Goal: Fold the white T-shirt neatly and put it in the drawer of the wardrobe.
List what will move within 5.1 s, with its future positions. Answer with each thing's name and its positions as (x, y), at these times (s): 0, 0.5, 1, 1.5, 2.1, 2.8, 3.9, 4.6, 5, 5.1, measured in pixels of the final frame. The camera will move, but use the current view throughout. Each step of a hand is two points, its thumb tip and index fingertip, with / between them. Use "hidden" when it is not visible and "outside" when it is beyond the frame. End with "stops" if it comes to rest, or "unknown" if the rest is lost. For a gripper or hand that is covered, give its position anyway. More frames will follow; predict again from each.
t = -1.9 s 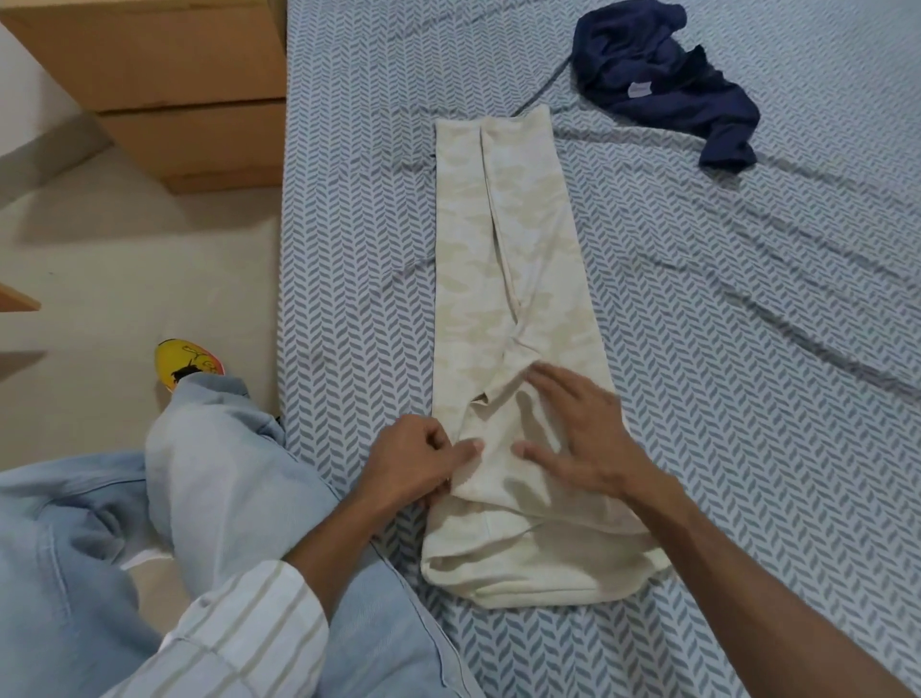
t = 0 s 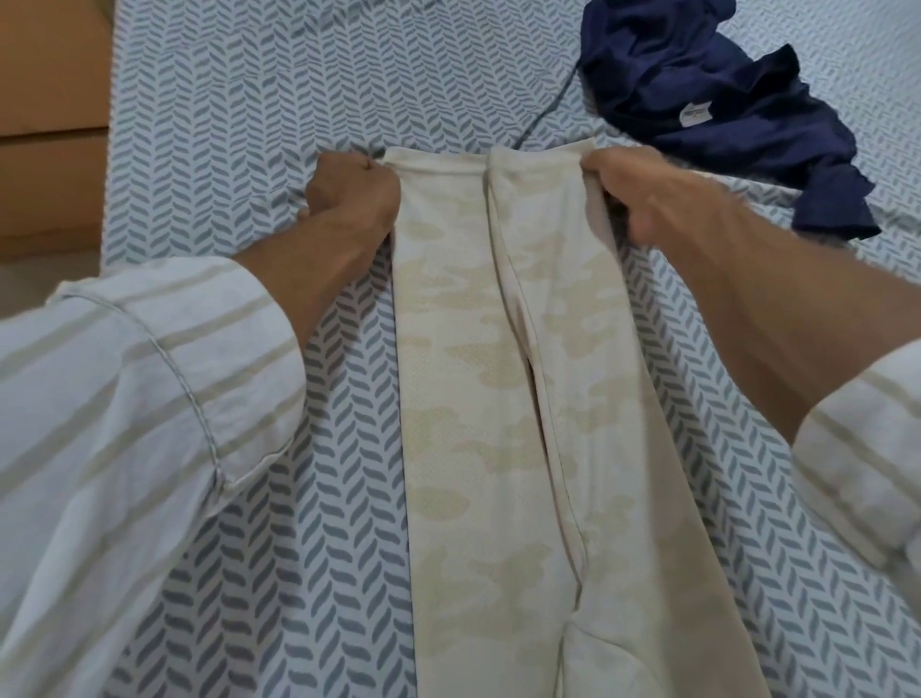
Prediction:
white camouflage T-shirt: hidden (539, 459) (588, 617) (578, 573) (572, 589) outside outside outside outside outside

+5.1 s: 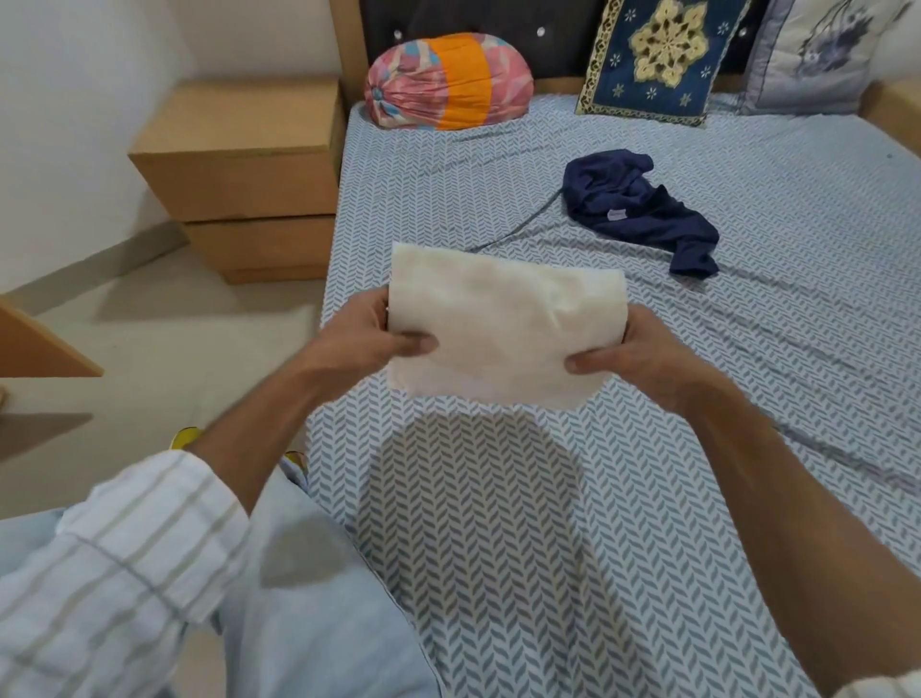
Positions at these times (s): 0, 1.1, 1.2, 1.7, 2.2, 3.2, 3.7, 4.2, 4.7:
white camouflage T-shirt: (504, 328) (477, 508) (475, 509) (476, 511) (478, 515) (479, 523) (475, 528) (466, 526) (466, 511)
left hand: (427, 355)/(433, 314) (384, 591)/(419, 584) (411, 577)/(427, 558) (410, 578)/(380, 547) (406, 590)/(391, 573) (391, 526)/(381, 528) (409, 564)/(393, 557) (408, 557)/(387, 554) (380, 483)/(360, 505)
right hand: (571, 374)/(561, 329) (570, 617)/(540, 592) (556, 580)/(544, 557) (542, 581)/(575, 594) (565, 570)/(570, 569) (472, 439)/(465, 431) (375, 439)/(398, 414) (368, 420)/(390, 402) (450, 366)/(465, 353)

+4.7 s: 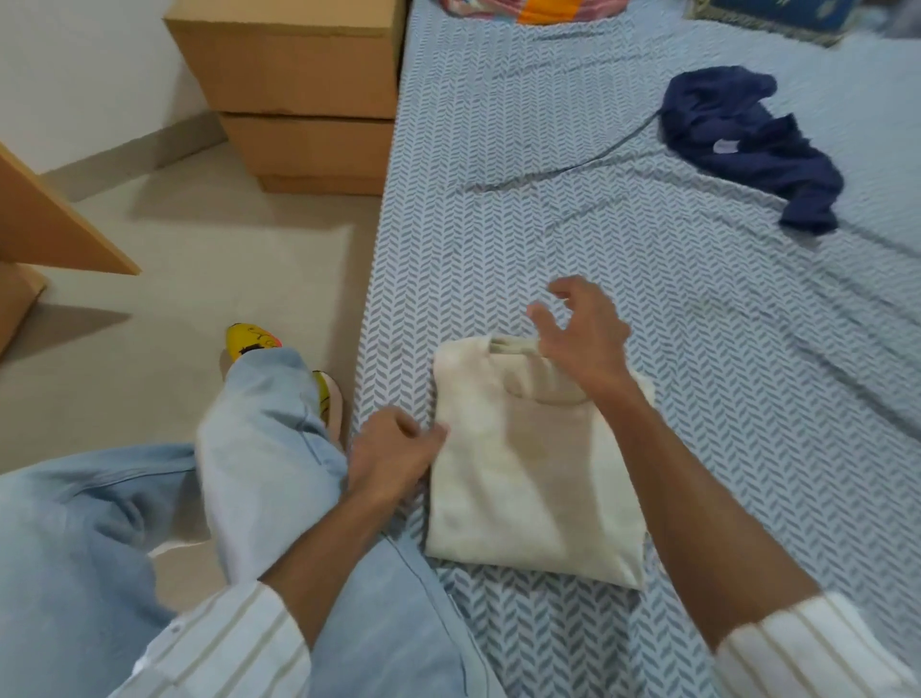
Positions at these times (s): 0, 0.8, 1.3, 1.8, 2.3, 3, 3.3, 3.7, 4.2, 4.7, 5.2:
white camouflage T-shirt: (535, 463) (559, 476) (545, 462) (547, 468) (545, 450) (60, 321) (1, 319) outside hidden hidden outside
left hand: (443, 422)/(421, 442) (625, 354)/(625, 359) (459, 358)/(444, 353) (501, 419)/(463, 401) (488, 427)/(486, 382) outside outside outside unknown
right hand: (533, 303)/(549, 291) (640, 448)/(649, 470) (644, 421)/(659, 431) (595, 439)/(606, 426) (600, 406)/(589, 383) (162, 267)/(153, 196) (88, 272)/(74, 241) outside unknown

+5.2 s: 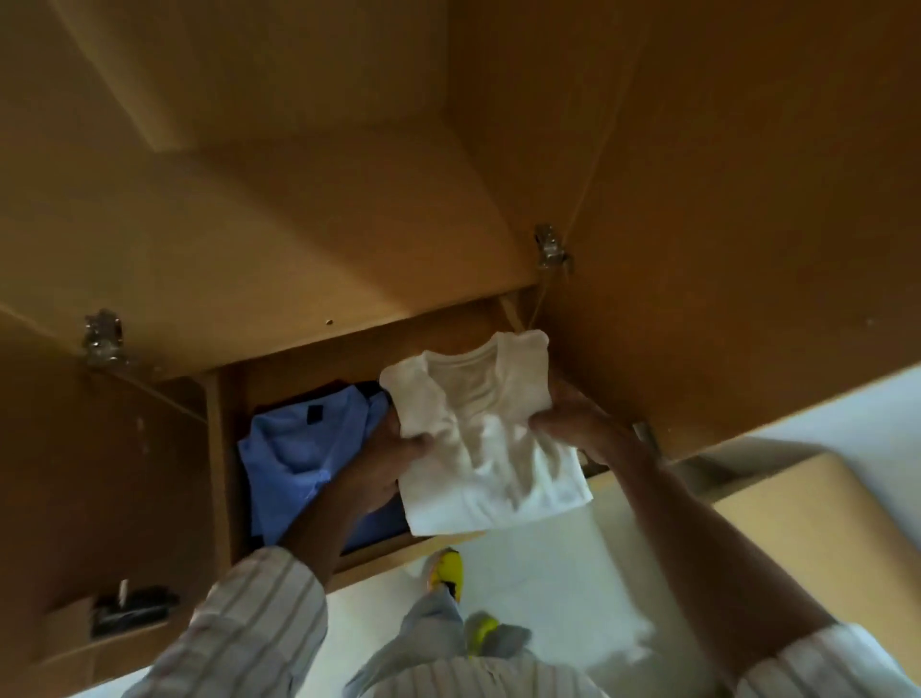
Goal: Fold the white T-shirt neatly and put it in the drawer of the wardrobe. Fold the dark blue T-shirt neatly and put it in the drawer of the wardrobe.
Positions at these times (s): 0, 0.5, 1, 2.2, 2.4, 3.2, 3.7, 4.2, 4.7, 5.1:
white camouflage T-shirt: (484, 436) (464, 429) (463, 425) (464, 441) (464, 441) hidden hidden hidden hidden hidden
left hand: (438, 438)/(421, 403) (452, 454)/(408, 401) (427, 450)/(398, 399) (535, 596)/(547, 557) outside outside outside outside outside outside
right hand: (531, 428)/(523, 362) (516, 428)/(522, 388) (500, 424)/(510, 410) outside/(662, 661) outside outside outside outside outside outside

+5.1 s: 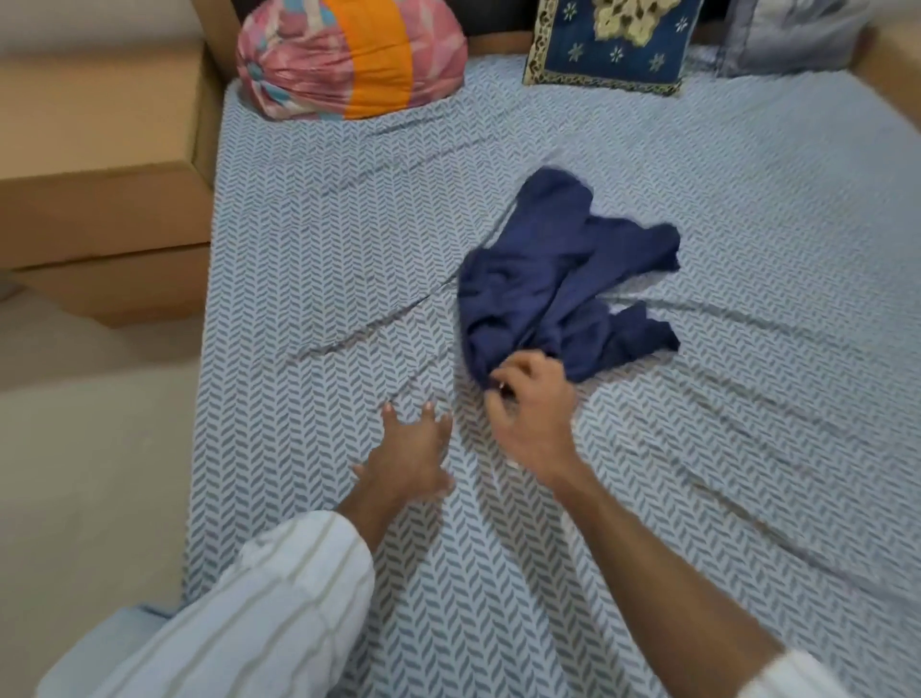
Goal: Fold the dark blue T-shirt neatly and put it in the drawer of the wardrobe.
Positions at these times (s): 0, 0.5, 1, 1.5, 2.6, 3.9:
dark blue T-shirt: (554, 288) (483, 431) (438, 492) (395, 481) (513, 414) outside
left hand: (456, 486)/(449, 425) (352, 536)/(395, 512) (251, 563)/(255, 518) (18, 440)/(98, 417) (51, 379)/outside unknown
right hand: (495, 392)/(496, 383) (398, 571)/(431, 561) (315, 514)/(322, 551) (589, 474)/(525, 455) outside/(885, 362) unknown

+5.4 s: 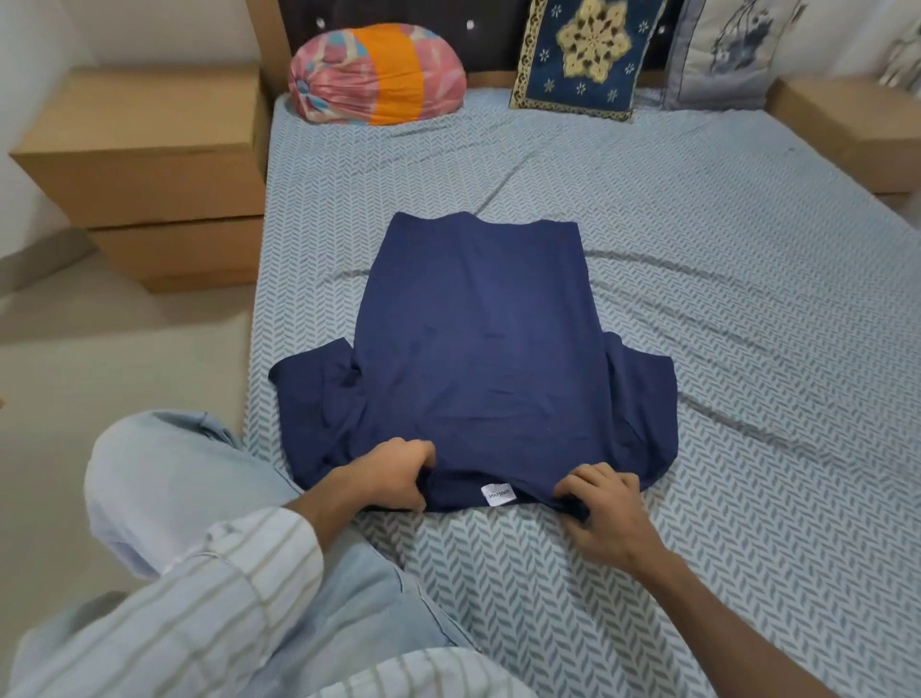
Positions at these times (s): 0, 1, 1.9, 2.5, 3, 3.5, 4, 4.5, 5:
dark blue T-shirt: (479, 363) (472, 358) (525, 339) (551, 318) (494, 351) (500, 380) (471, 393) (454, 383) (431, 354)
left hand: (418, 508)/(425, 477) (583, 520)/(587, 514) (663, 378)/(653, 379) (668, 358)/(672, 360) (604, 371)/(609, 349) (352, 385)/(344, 366) (280, 423)/(279, 435) (273, 413)/(264, 413) (281, 431)/(265, 422)
right hand: (565, 525)/(556, 503) (658, 396)/(662, 394) (718, 430)/(722, 428) (728, 432)/(735, 431) (728, 426)/(736, 429) (490, 409)/(495, 390) (302, 479)/(313, 476) (299, 405)/(288, 406) (239, 398)/(237, 394)

